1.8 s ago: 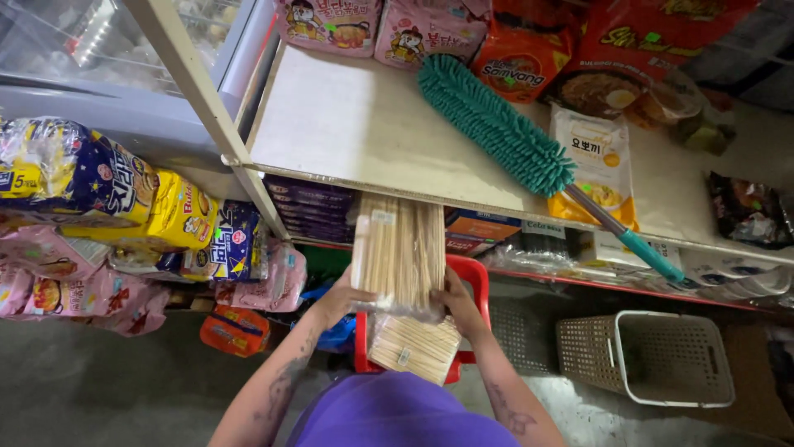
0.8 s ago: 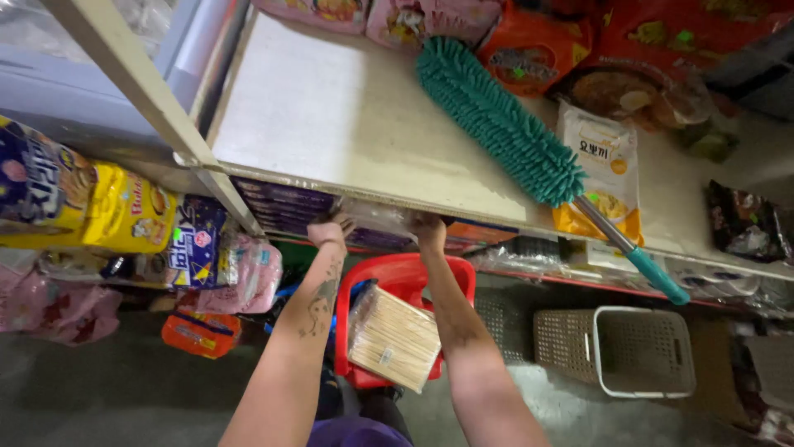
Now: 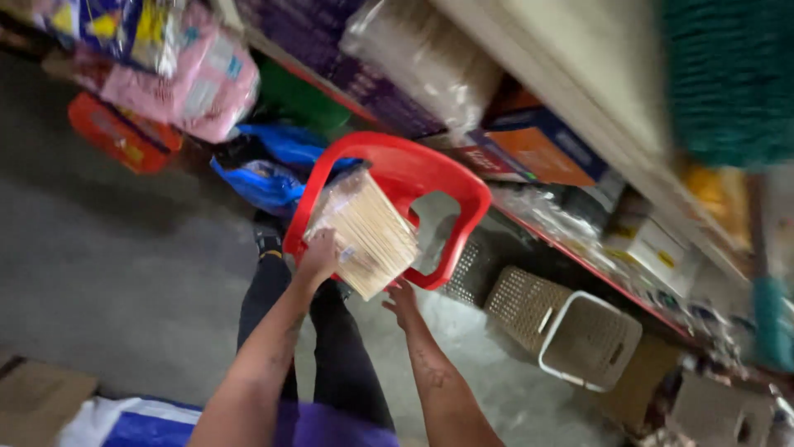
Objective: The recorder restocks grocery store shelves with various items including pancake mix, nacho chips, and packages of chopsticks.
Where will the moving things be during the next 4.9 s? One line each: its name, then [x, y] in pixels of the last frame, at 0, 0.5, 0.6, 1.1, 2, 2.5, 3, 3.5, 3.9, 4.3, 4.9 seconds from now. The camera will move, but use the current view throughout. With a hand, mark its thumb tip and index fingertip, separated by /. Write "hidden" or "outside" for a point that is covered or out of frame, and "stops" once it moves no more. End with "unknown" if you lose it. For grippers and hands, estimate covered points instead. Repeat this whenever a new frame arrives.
clear pack of wooden chopsticks: [365, 236] [363, 241] [360, 250] [351, 270] [194, 221] [361, 200] [422, 154] [430, 69] [422, 54] [432, 38] outside
left hand: [337, 249]/[331, 227] [350, 243]/[335, 212] [344, 245]/[338, 215] [266, 288]/[260, 281] [11, 232]/[17, 124] [242, 194]/[263, 155] [329, 204]/[355, 153] [382, 20]/outside [323, 5]/outside outside/[349, 16] [378, 76]/outside
right hand: [390, 288]/[397, 277] [395, 285]/[390, 281] [403, 290]/[394, 283] [404, 306]/[405, 295] [298, 322]/[319, 249] [386, 341]/[421, 272] [438, 265]/[461, 219] [489, 97]/[517, 85] [486, 80]/[508, 58] [486, 81]/[530, 67] [432, 100]/[468, 16]

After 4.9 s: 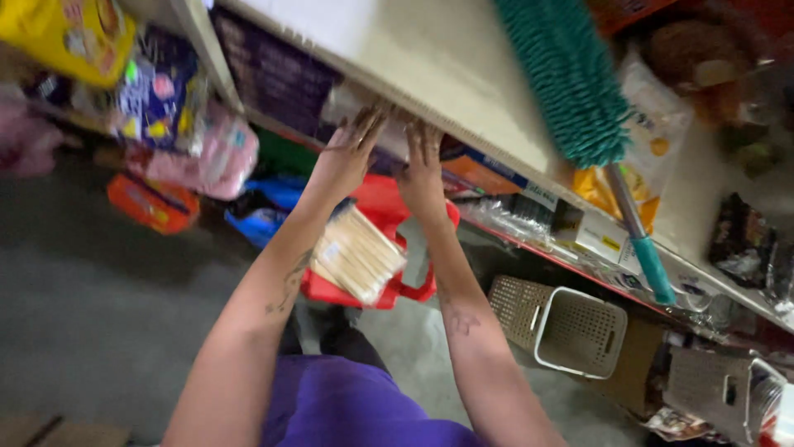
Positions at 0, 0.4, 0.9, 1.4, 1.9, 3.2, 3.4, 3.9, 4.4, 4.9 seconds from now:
clear pack of wooden chopsticks: [357, 253] [357, 253] [355, 258] [367, 279] [340, 255] [342, 218] [352, 210] [375, 181] [379, 157] [380, 124]
left hand: [367, 160]/[379, 121] [332, 288]/[330, 284] [333, 309]/[331, 306] [336, 316]/[328, 311] [313, 314]/[315, 291] [294, 240]/[310, 230] [312, 243]/[326, 227] [343, 174]/[354, 175] [326, 188]/[335, 162] [338, 103]/[335, 101]
right hand: [399, 169]/[411, 128] [386, 263]/[384, 255] [375, 265]/[386, 246] [381, 299]/[381, 281] [380, 327]/[380, 289] [404, 255]/[390, 244] [413, 254]/[400, 241] [435, 212]/[426, 201] [411, 215]/[420, 192] [425, 151]/[438, 134]

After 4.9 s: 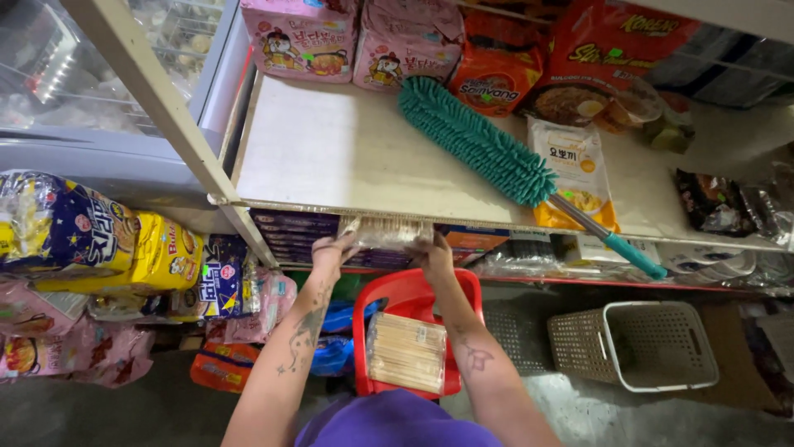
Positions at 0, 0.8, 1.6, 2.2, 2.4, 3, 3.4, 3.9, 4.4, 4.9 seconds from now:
clear pack of wooden chopsticks: [407, 351] [407, 351] [407, 351] [405, 331] [408, 327] [428, 345] [425, 368] [365, 362] [370, 336] [400, 315]
left hand: [352, 232]/[350, 232] [352, 234]/[344, 226] [366, 314]/[363, 320] [399, 350]/[393, 340] [390, 326]/[377, 309] [430, 339]/[416, 334] [402, 398]/[391, 383] [319, 439]/[344, 385] [348, 374]/[348, 355] [376, 340]/[377, 328]
right hand: [421, 238]/[425, 223] [416, 242]/[426, 217] [411, 309]/[405, 291] [445, 366]/[441, 363] [446, 379]/[439, 375] [455, 391]/[450, 389] [447, 389]/[424, 401] [403, 364]/[389, 318] [400, 335]/[397, 314] [438, 344]/[432, 308]

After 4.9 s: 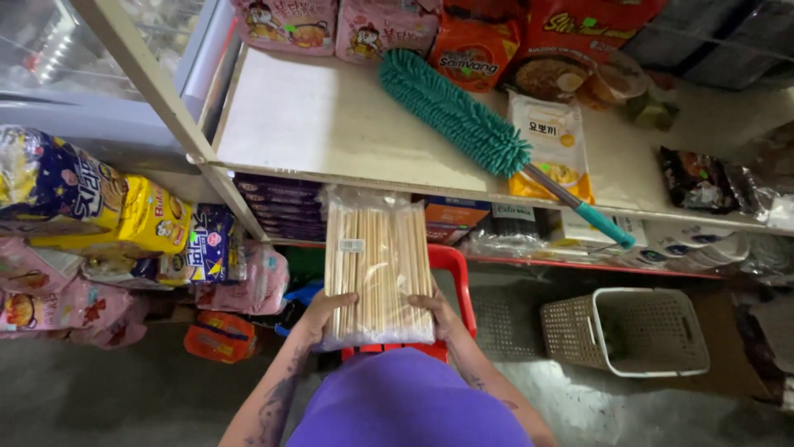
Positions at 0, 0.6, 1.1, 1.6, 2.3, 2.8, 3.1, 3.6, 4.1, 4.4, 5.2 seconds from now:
clear pack of wooden chopsticks: [377, 273] [382, 247] [384, 226] [377, 204] [366, 202] stops
small red plastic chair: [440, 298] [440, 298] [440, 298] [440, 298] [440, 298] [440, 298] [440, 298] [440, 298] [440, 298] [440, 298] [480, 337]
teal microfiber duster: [500, 145] [500, 145] [500, 145] [500, 145] [500, 145] [500, 145] [502, 145] [404, 164] [454, 148] stops
left hand: [355, 297]/[358, 289] [349, 258]/[358, 257] [343, 219]/[354, 213] [339, 207]/[338, 195] [326, 191]/[319, 186] [342, 220]/[343, 243] [390, 227]/[393, 228] [352, 213]/[357, 213] [350, 265]/[348, 283] [345, 324]/[340, 318] [426, 353]/[416, 329]
right hand: [412, 301]/[411, 271] [418, 261]/[406, 253] [424, 254]/[411, 242] [409, 219]/[412, 199] [404, 195]/[407, 196] [463, 234]/[464, 221] [572, 204]/[584, 178] [496, 203]/[495, 189] [547, 246]/[549, 222] [483, 331]/[485, 321] [542, 368]/[543, 361]

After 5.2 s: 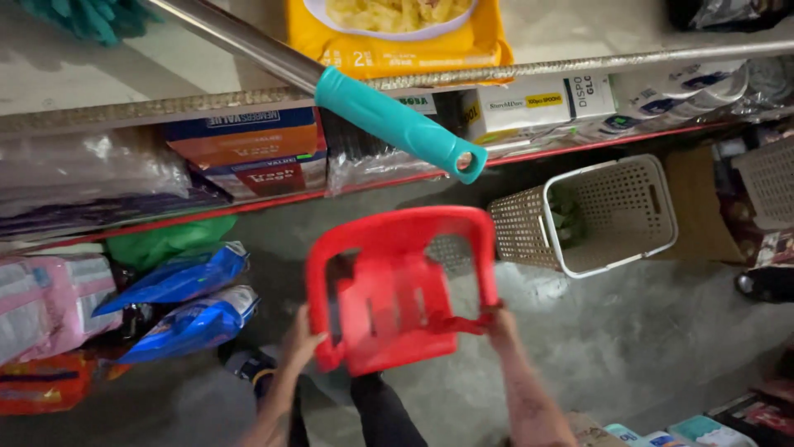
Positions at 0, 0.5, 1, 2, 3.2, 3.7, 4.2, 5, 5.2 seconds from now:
small red plastic chair: [399, 288] [462, 237] [456, 219] stops
teal microfiber duster: [149, 19] [149, 19] [149, 19] outside outside outside outside stops
left hand: [325, 333]/[307, 304] [346, 313]/[347, 300] [165, 415]/[166, 400] unknown
right hand: [484, 307]/[485, 297] [490, 274]/[475, 263] [296, 102]/outside outside outside outside [145, 383]/[90, 368] [179, 334]/[158, 321] [197, 324]/[181, 315]

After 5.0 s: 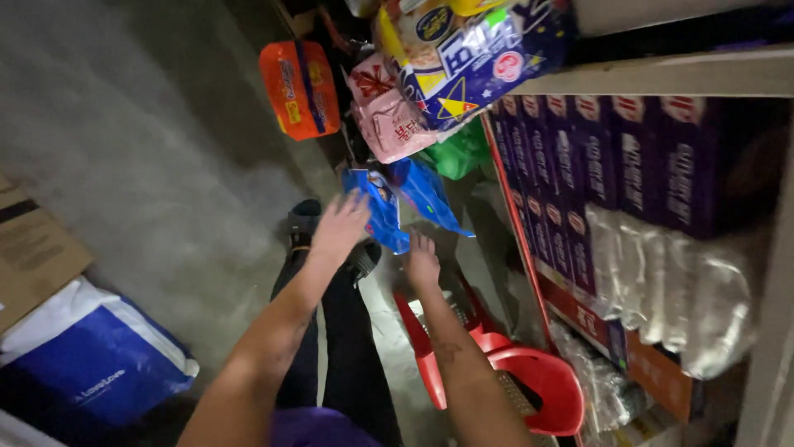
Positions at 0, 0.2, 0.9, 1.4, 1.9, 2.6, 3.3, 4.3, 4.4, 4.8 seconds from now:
blue Krusteaz pancake mix bag: [378, 211] [378, 211] [370, 211] [378, 278] outside outside outside outside outside outside
left hand: [355, 225]/[363, 210] [367, 201]/[376, 183] [348, 192]/[350, 185] [343, 295]/[360, 283] unknown
right hand: [406, 255]/[411, 232] [406, 251]/[408, 232] [387, 258]/[389, 263] [428, 343]/[430, 342] outside outside outside outside outside outside

